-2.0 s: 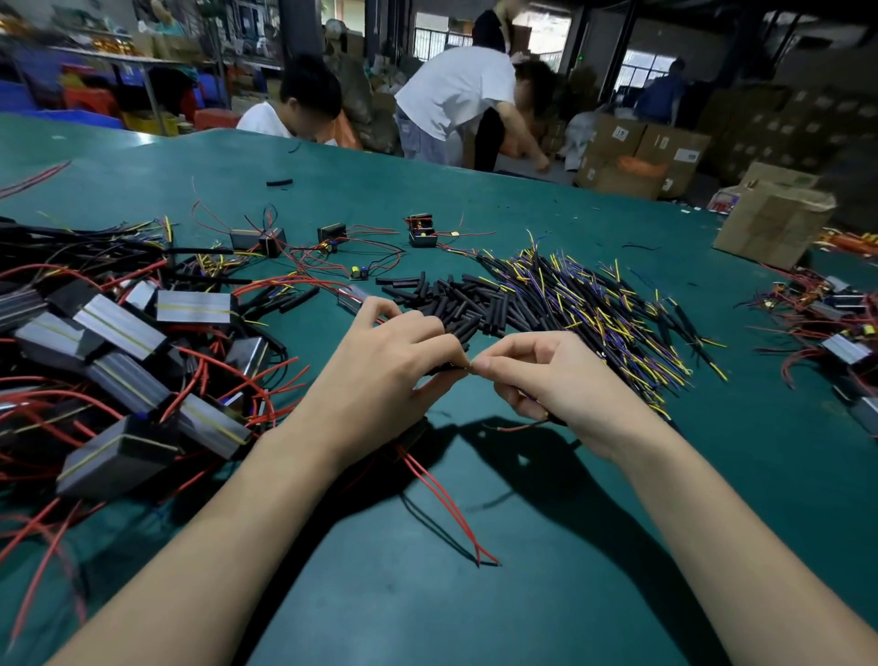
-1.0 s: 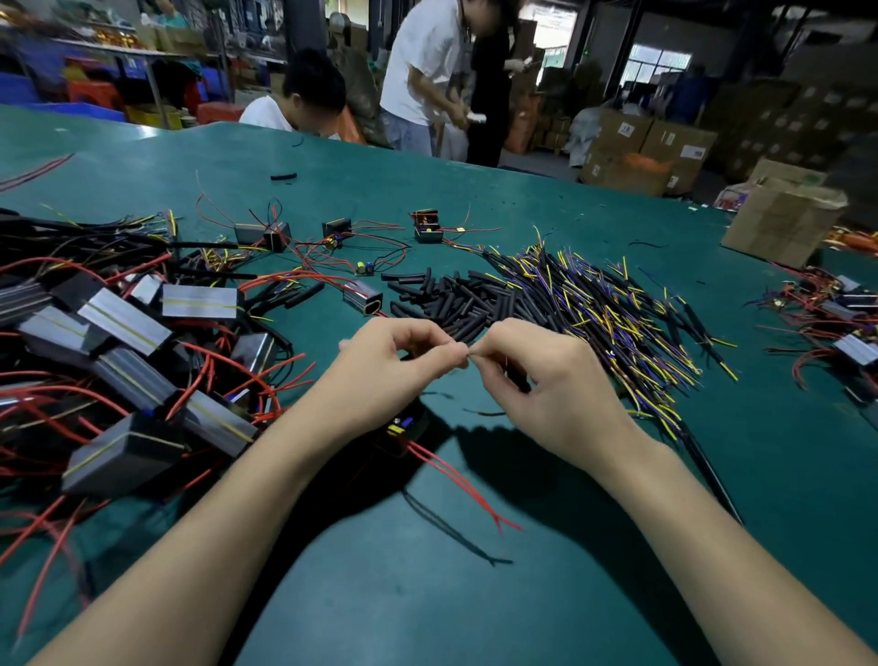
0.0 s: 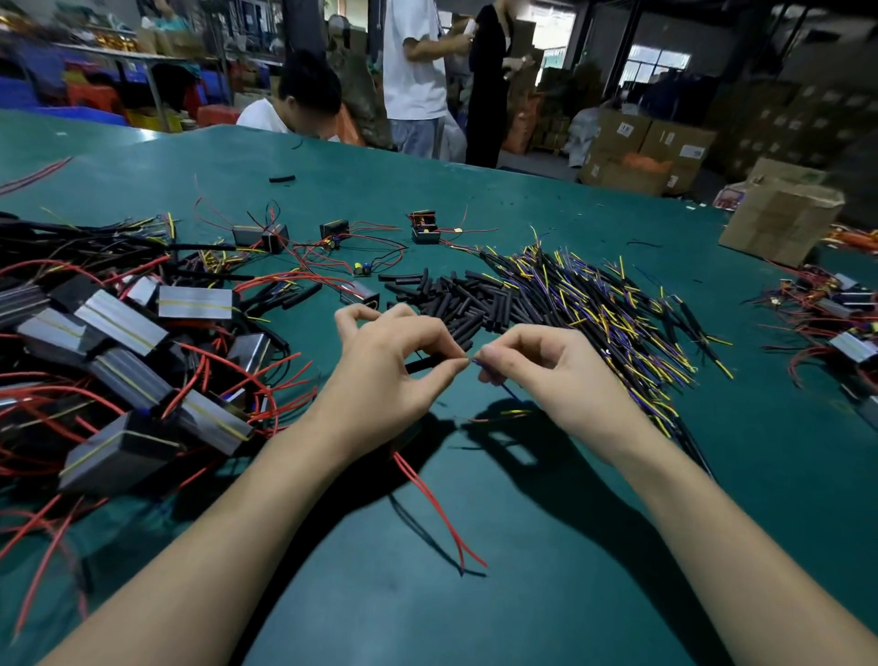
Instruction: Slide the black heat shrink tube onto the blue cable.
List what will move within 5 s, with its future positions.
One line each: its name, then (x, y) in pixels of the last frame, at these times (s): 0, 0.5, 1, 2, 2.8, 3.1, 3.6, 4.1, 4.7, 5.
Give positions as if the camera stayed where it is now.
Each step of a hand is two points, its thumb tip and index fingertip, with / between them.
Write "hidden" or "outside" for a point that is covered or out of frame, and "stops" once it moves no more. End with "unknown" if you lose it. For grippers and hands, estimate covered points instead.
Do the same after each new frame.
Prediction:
black sheathed cable with blue and yellow wires: (682, 439) (690, 453) (688, 451) (686, 451) (545, 400) (550, 387) (525, 380) (510, 384) (685, 445) (686, 450)
black heat shrink tube: (424, 363) (445, 362) (424, 356) (427, 357) (422, 352) (425, 359) (429, 370) (433, 381) stops
left hand: (470, 357)/(465, 363) (473, 357)/(466, 365) (463, 345)/(457, 354) (469, 351)/(463, 349) (473, 343)/(457, 347) (473, 334)/(465, 340) (492, 377)/(463, 315) (444, 342)/(455, 345) (460, 343)/(464, 346) (463, 337)/(460, 348)
right hand: (479, 353)/(479, 371) (490, 378)/(491, 374) (471, 352)/(467, 373) (475, 345)/(477, 358) (500, 337)/(485, 370) (500, 343)/(497, 361) (499, 336)/(495, 350) (488, 351)/(483, 358) (473, 345)/(470, 357) (469, 350)/(462, 359)

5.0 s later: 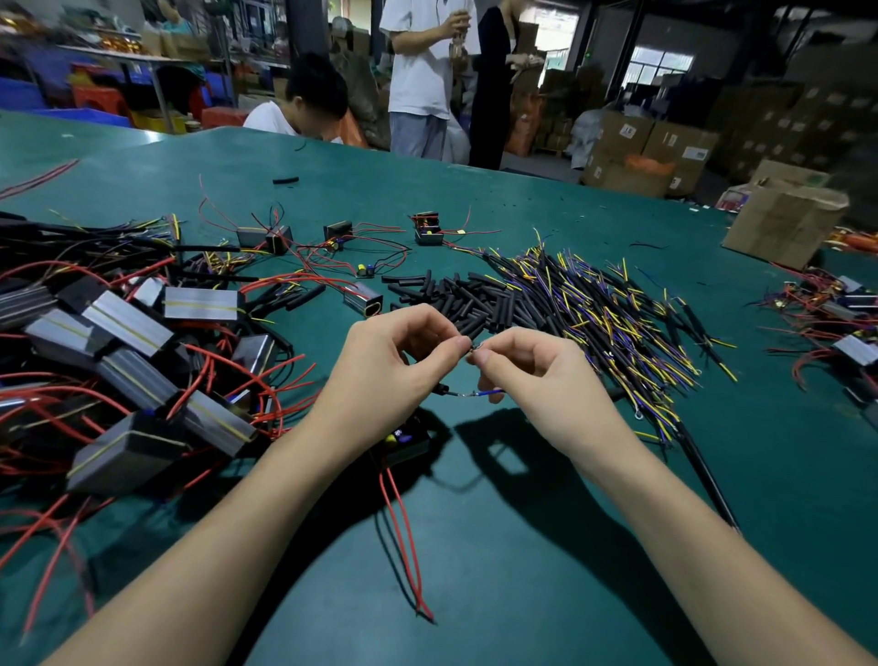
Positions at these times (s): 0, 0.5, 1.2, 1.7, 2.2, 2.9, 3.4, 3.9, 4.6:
black box component with red and black wires: (402, 444) (401, 440) (401, 450) (403, 442) (399, 457) (402, 460) (407, 464) (408, 465) (406, 456)
black sheathed cable with blue and yellow wires: (690, 453) (691, 456) (685, 443) (692, 454) (690, 453) (687, 449) (517, 430) stops
black heat shrink tube: (439, 389) (437, 394) (446, 401) (438, 416) (446, 420) hidden hidden hidden hidden
left hand: (467, 339)/(463, 350) (465, 336)/(467, 354) (473, 350)/(471, 365) (467, 357)/(454, 367) (469, 366)/(468, 374) (467, 358)/(469, 364) stops
right hand: (473, 352)/(465, 362) (474, 345)/(475, 347) (477, 363)/(476, 364) (471, 373)/(479, 380) (477, 377)/(485, 383) (468, 370)/(467, 381) (482, 357)/(464, 396) (479, 363)/(480, 370) (481, 354)/(465, 379)

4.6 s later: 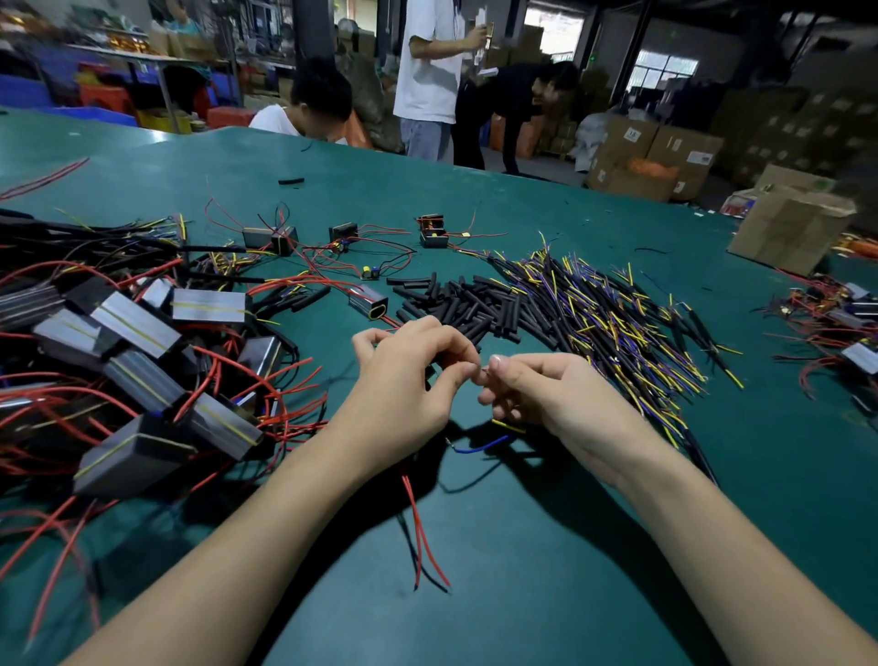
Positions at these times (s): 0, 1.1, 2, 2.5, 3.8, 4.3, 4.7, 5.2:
black box component with red and black wires: (412, 460) (412, 448) (411, 451) (416, 459) (413, 432) stops
black sheathed cable with blue and yellow wires: (528, 431) (529, 422) (698, 461) (702, 467) (701, 467) (701, 466) (700, 465) (527, 406)
black heat shrink tube: hidden hidden hidden hidden (445, 364) (451, 367) (467, 368) (476, 370)
left hand: (475, 358)/(481, 368) (476, 370)/(472, 375) (479, 359)/(476, 376) (479, 364)/(477, 372) (441, 361)/(450, 358) (448, 364)/(457, 361) (462, 366)/(468, 366) (469, 368)/(474, 369)
right hand: (487, 358)/(471, 383) (486, 371)/(487, 390) (478, 372)/(477, 364) (489, 374)/(469, 378) (495, 367)/(492, 386) (499, 362)/(496, 381) (484, 369)/(478, 386) (494, 370)/(491, 378)

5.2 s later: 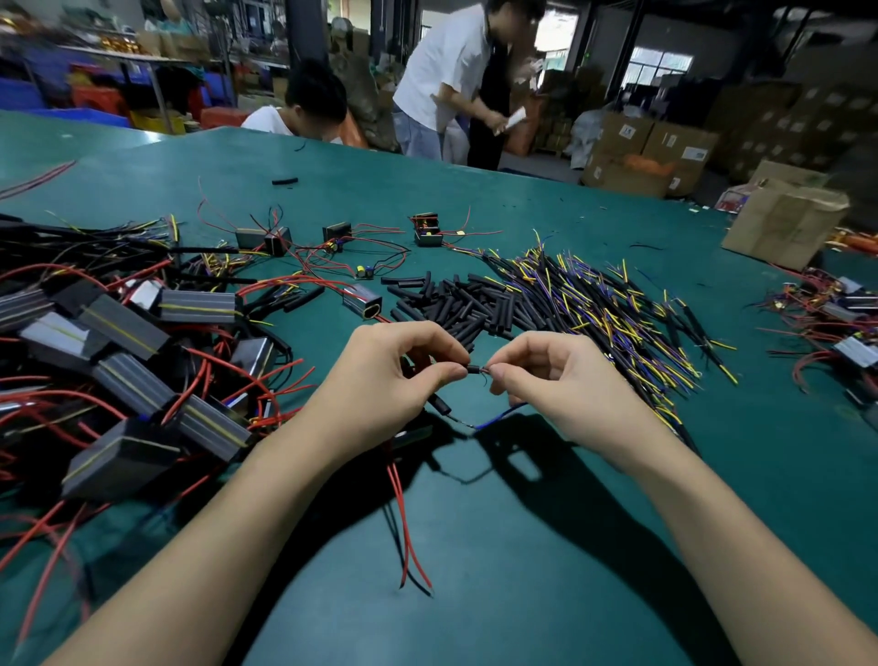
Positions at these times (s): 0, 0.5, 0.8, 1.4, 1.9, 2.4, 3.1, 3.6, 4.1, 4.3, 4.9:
black sheathed cable with blue and yellow wires: (521, 404) (528, 396) (525, 392) (525, 388) (497, 372) (527, 381) (536, 377) (525, 388) (532, 380) (532, 378) (544, 365)
black heat shrink tube: (439, 404) (438, 407) (436, 404) (432, 389) (431, 366) (460, 379) (479, 377) (484, 382) (484, 377) (481, 376) (478, 368)
black heat shrink tube: (471, 369) (475, 365) (474, 366) (474, 357) (472, 354) (473, 373) (487, 373) (489, 378) (498, 375) (498, 373) (501, 363)
left hand: (464, 367)/(468, 368) (473, 364)/(477, 367) (473, 362)/(478, 363) (421, 333)/(449, 330) (454, 376)/(455, 364) (484, 393)/(489, 379) (471, 373)/(487, 368) (462, 370)/(469, 349) (461, 375)/(467, 367) (459, 375)/(463, 365) (452, 369)/(451, 364)
right hand: (489, 369)/(486, 377) (495, 354)/(481, 362) (499, 367)/(494, 380) (503, 358)/(494, 368) (501, 374)/(486, 373) (477, 394)/(484, 399) (487, 390)/(502, 388) (511, 397)/(505, 368) (513, 392)/(511, 375) (513, 392)/(511, 374) (516, 376)/(521, 372)

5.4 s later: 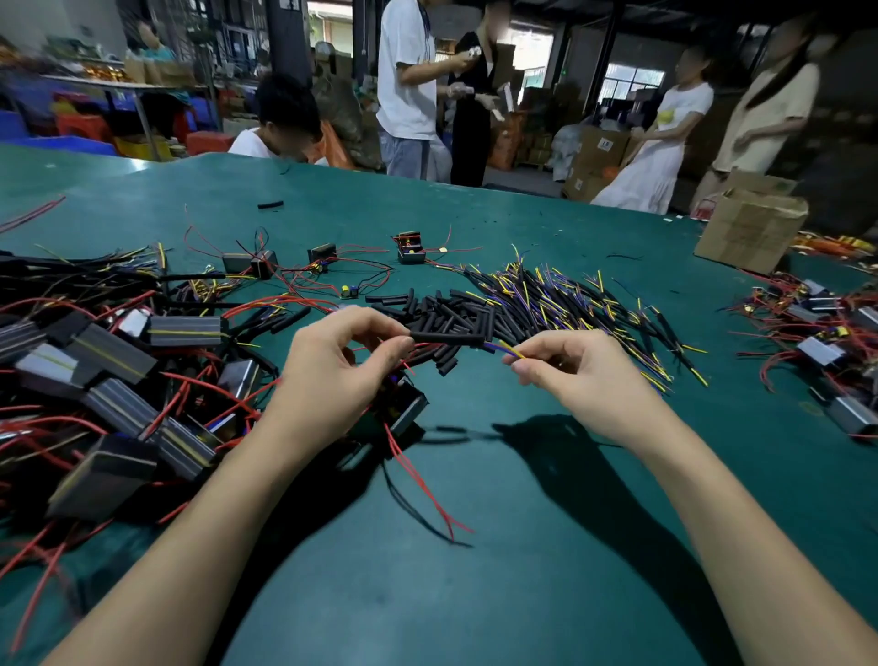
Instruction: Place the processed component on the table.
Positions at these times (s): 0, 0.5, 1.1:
black box component with red and black wires: (395, 408) (448, 362) (20, 324)
black sheathed cable with blue and yellow wires: (546, 360) (577, 142) (125, 177)
black heat shrink tube: (442, 338) (438, 274) (76, 245)
black heat shrink tube: (466, 338) (457, 220) (75, 222)
left hand: (408, 341)/(413, 339) (509, 381)/(471, 298) (361, 502)/(372, 458)
right hand: (512, 365)/(502, 366) (497, 157)/(486, 129) (139, 176)/(123, 172)

